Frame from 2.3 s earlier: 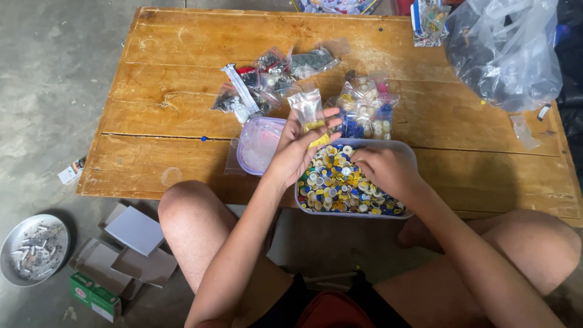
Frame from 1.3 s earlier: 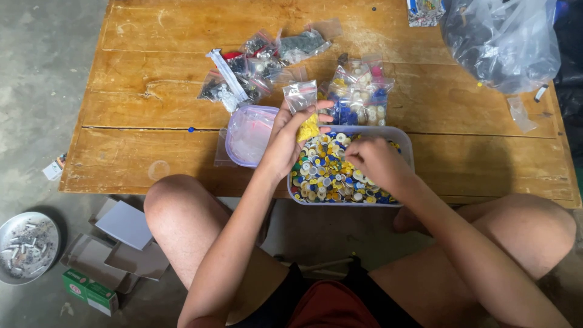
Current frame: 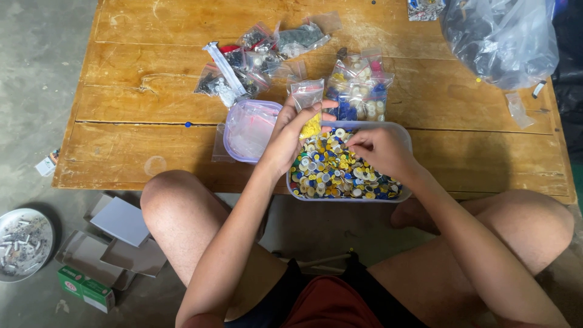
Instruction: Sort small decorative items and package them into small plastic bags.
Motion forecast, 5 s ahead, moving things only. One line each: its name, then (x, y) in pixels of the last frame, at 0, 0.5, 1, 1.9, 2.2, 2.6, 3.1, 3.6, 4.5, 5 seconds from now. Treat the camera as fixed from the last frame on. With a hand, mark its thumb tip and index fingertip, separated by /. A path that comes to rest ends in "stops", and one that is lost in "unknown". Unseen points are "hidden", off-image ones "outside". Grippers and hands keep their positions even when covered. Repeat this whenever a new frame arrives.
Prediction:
small clear zip bag of yellow buttons: (309, 109) (310, 111) (322, 122) (321, 116) (323, 120) (331, 130) (324, 125) (328, 130) (338, 141) (315, 125)
left hand: (318, 105)/(318, 91) (314, 103)/(319, 94) (323, 108)/(329, 113) (329, 113)/(330, 108) (331, 117)/(332, 115) (339, 135)/(337, 119) (338, 129)/(331, 113) (341, 137)/(339, 116) (354, 153)/(342, 130) (312, 97)/(331, 110)
right hand: (354, 144)/(349, 143) (361, 147)/(358, 145) (356, 155)/(356, 154) (358, 152)/(363, 156) (349, 149)/(347, 149) (348, 146)/(346, 140) (351, 139)/(347, 131) (352, 143)/(347, 136) (350, 136)/(344, 132) (360, 132)/(351, 130)

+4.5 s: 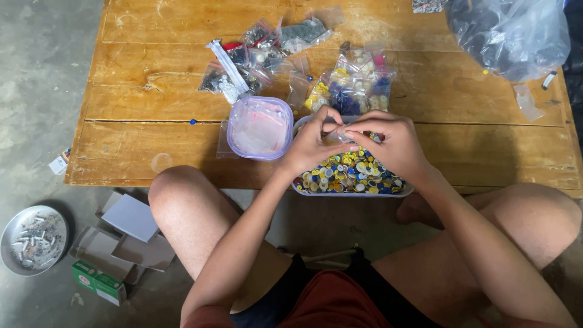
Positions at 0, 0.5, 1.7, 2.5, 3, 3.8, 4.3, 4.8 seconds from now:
small clear zip bag of yellow buttons: (338, 136) (315, 121) (326, 123) (339, 135) (340, 134) (327, 124) (312, 112) (311, 117)
small yellow button: hidden hidden (343, 150) (357, 123) hidden hidden hidden hidden
left hand: (355, 148)/(343, 125) (311, 92)/(332, 105) (337, 130)/(320, 115) (350, 147)/(345, 130) (354, 143)/(353, 118) (325, 112)/(338, 131) (306, 95)/(319, 103) (300, 97)/(321, 108)
right hand: (351, 131)/(344, 127) (361, 127)/(352, 125) (348, 151)/(344, 149) (362, 129)/(357, 123) (363, 123)/(349, 117) (349, 161)/(352, 159) (341, 151)/(347, 152) (343, 146)/(344, 146)

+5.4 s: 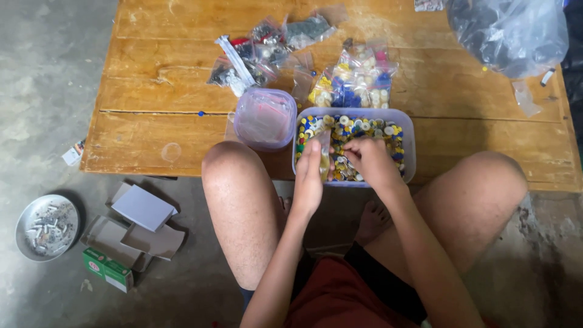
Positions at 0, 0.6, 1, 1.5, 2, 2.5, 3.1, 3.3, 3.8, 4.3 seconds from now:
small clear zip bag of yellow buttons: (323, 153) (325, 135) (328, 134) (336, 142) (311, 133) (314, 130) (320, 94) (327, 92) (322, 91) (325, 103)
left hand: (313, 143)/(330, 137) (329, 126)/(329, 121) (331, 125)/(335, 129) (355, 143)/(349, 124) (297, 121)/(312, 118) (313, 124)/(310, 115) (324, 88)/(327, 90) (329, 86)/(331, 86) (324, 84)/(327, 83) (320, 91)/(330, 97)
right hand: (347, 152)/(341, 148) (345, 154)/(339, 149) (344, 154)/(339, 150) (354, 127)/(345, 124) (351, 144)/(343, 145) (339, 142)/(337, 140) (342, 142)/(338, 143) (350, 137)/(345, 138) (337, 154)/(334, 153) (355, 122)/(351, 116)

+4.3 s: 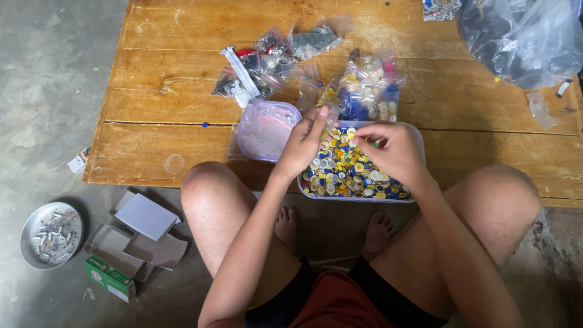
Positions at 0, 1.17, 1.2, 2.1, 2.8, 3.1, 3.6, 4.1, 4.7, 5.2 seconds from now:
small clear zip bag of yellow buttons: (329, 120) (322, 109) (324, 110) (330, 110) (346, 114) (353, 112) (346, 106) (340, 105) (340, 106) (333, 113)
left hand: (324, 109)/(334, 114) (344, 112)/(327, 102) (347, 115)/(329, 103) (342, 110)/(333, 98) (368, 114)/(352, 99) (375, 115)/(357, 100) (361, 106)/(343, 95) (357, 103)/(341, 93) (358, 105)/(342, 94) (349, 114)/(335, 106)
right hand: (359, 139)/(355, 134) (342, 157)/(341, 151) (342, 156)/(342, 152) (345, 151)/(340, 147) (342, 158)/(342, 158) (344, 151)/(345, 149) (352, 149)/(348, 142) (354, 151)/(349, 148) (358, 158)/(356, 150) (355, 162)/(356, 156)

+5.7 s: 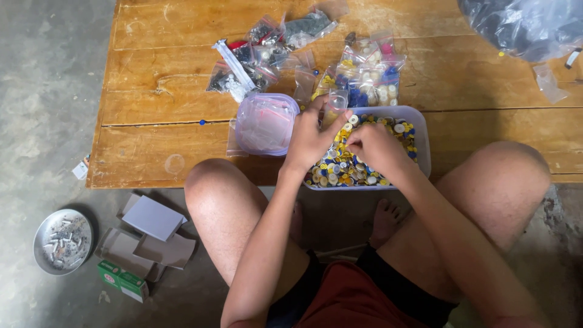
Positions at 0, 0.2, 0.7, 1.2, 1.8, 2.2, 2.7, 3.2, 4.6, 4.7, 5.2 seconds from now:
small clear zip bag of yellow buttons: (333, 108) (340, 109) (345, 124) (336, 113) (348, 104) (350, 106) (350, 107) (349, 106) (358, 116) (357, 117) (322, 97)
left hand: (348, 114)/(337, 101) (354, 117)/(344, 100) (358, 133)/(352, 108) (345, 104)/(333, 92) (332, 80)/(360, 84) (340, 81)/(366, 90) (340, 80)/(365, 94) (337, 79)/(364, 95) (359, 106)/(366, 111) (355, 100)/(365, 110) (302, 76)/(328, 72)
right hand: (350, 148)/(346, 148) (365, 122)/(359, 117) (365, 114)/(357, 108) (367, 126)/(363, 120) (363, 135)/(364, 127) (367, 130)/(362, 129) (363, 130)/(363, 129) (359, 131)/(360, 132) (374, 107)/(364, 101) (382, 102)/(370, 94) (354, 143)/(364, 129)

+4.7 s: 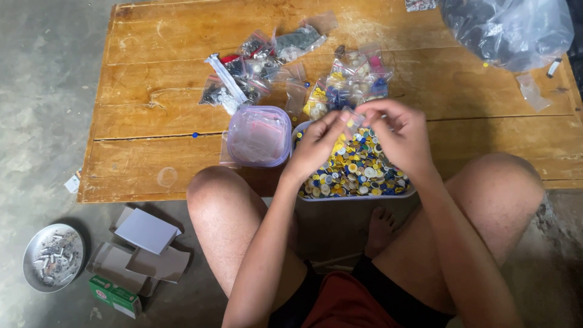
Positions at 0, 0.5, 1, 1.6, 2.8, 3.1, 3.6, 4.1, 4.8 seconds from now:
small clear zip bag of yellow buttons: (347, 128) (313, 109) (303, 112) (309, 124) (293, 119) (291, 120) (304, 119) (305, 121) (306, 128)
left hand: (344, 112)/(355, 121) (292, 90)/(317, 85) (287, 96)/(310, 93) (318, 113)/(316, 98) (275, 98)/(296, 98) (268, 99)/(294, 92) (293, 102)/(308, 93) (294, 103)/(309, 94) (298, 108)/(314, 103)
right hand: (370, 113)/(359, 106) (346, 153)/(356, 139) (305, 183)/(299, 159) (351, 156)/(348, 148) (333, 172)/(330, 167) (320, 165)/(313, 151) (343, 154)/(333, 152) (315, 157)/(311, 152) (337, 139)/(332, 131)

